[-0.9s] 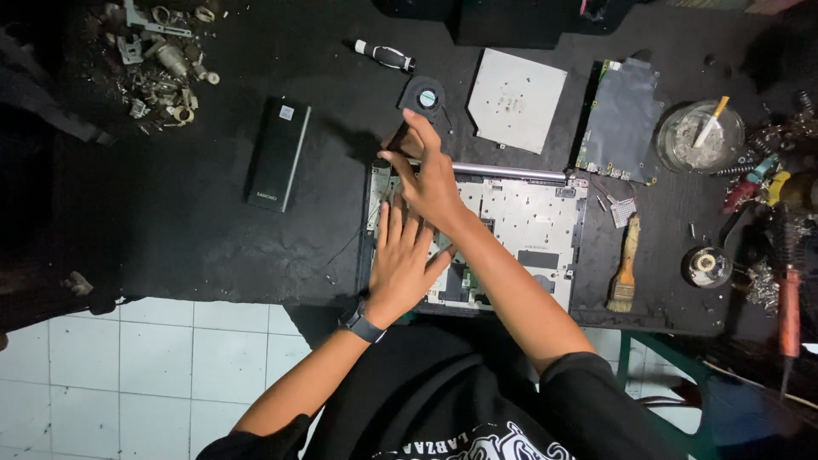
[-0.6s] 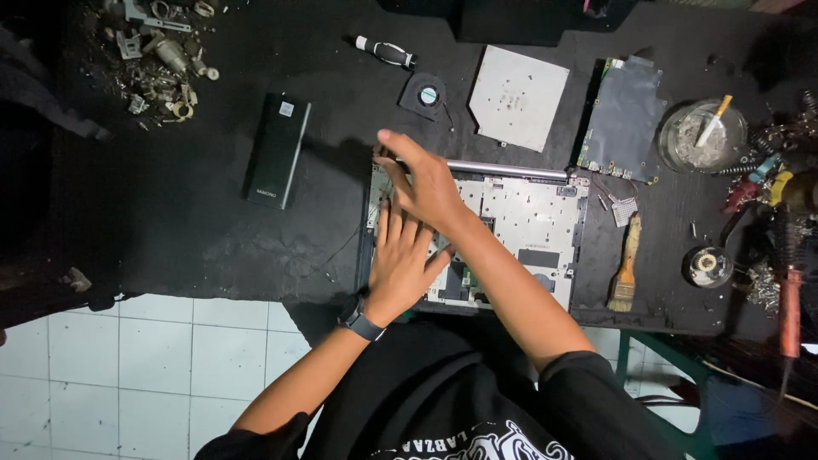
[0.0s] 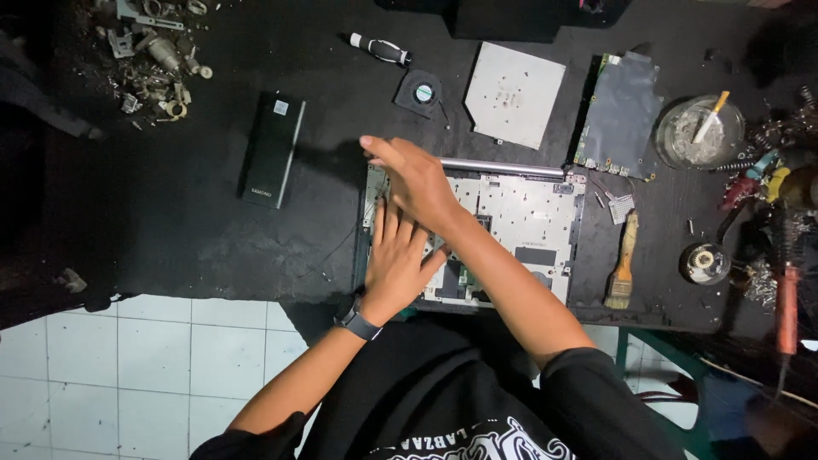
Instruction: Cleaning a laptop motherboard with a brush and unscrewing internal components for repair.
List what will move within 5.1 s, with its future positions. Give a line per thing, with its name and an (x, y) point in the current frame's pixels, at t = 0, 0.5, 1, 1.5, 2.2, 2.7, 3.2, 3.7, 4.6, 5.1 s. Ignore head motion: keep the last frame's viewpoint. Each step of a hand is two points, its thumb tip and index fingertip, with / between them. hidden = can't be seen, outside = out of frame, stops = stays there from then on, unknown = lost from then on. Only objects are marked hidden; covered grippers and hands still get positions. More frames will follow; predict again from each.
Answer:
black precision screwdriver: (372, 153) (383, 147) (385, 143) (388, 150) (388, 146) (387, 141) (459, 113) (600, 214) (569, 262) (583, 259)
tiny screw: hidden hidden hidden hidden hidden hidden hidden (517, 231) (544, 116) hidden
left hand: (448, 245)/(436, 206) (448, 245)/(436, 204) (450, 246)/(437, 201) (449, 246)/(438, 203) (451, 245)/(438, 201) (451, 245)/(438, 202) (457, 248)/(442, 197) (504, 246)/(501, 226) (548, 123)/(546, 122) (538, 165)/(537, 156)
right hand: (387, 166)/(367, 141) (377, 160)/(382, 124) (383, 156)/(386, 122) (374, 162)/(379, 121) (381, 155)/(386, 120) (387, 154)/(392, 119) (423, 133)/(492, 90) (575, 220)/(681, 198) (550, 270)/(619, 250) (576, 269)/(592, 244)

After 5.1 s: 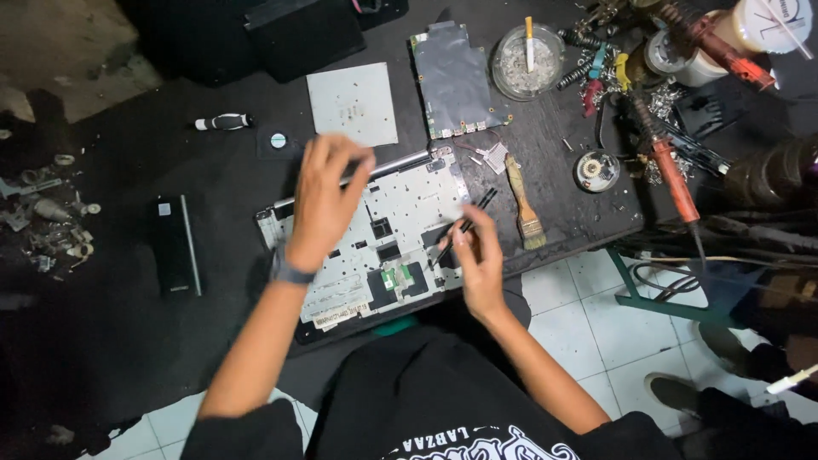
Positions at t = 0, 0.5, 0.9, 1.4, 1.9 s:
black precision screwdriver: (464, 222) (401, 210) (404, 228) (462, 224) (494, 197)
laptop palmrest chassis with silver keyboard plate: (369, 245) (369, 245) (376, 258) stops
left hand: (372, 163)/(370, 155) (372, 255)/(355, 216) (377, 273)/(363, 233) (371, 283)/(367, 248) (344, 295)/(348, 276)
right hand: (461, 234)/(466, 206) (380, 232)/(393, 219) (385, 249)/(395, 240) (443, 223)/(442, 213) (519, 203)/(493, 184)

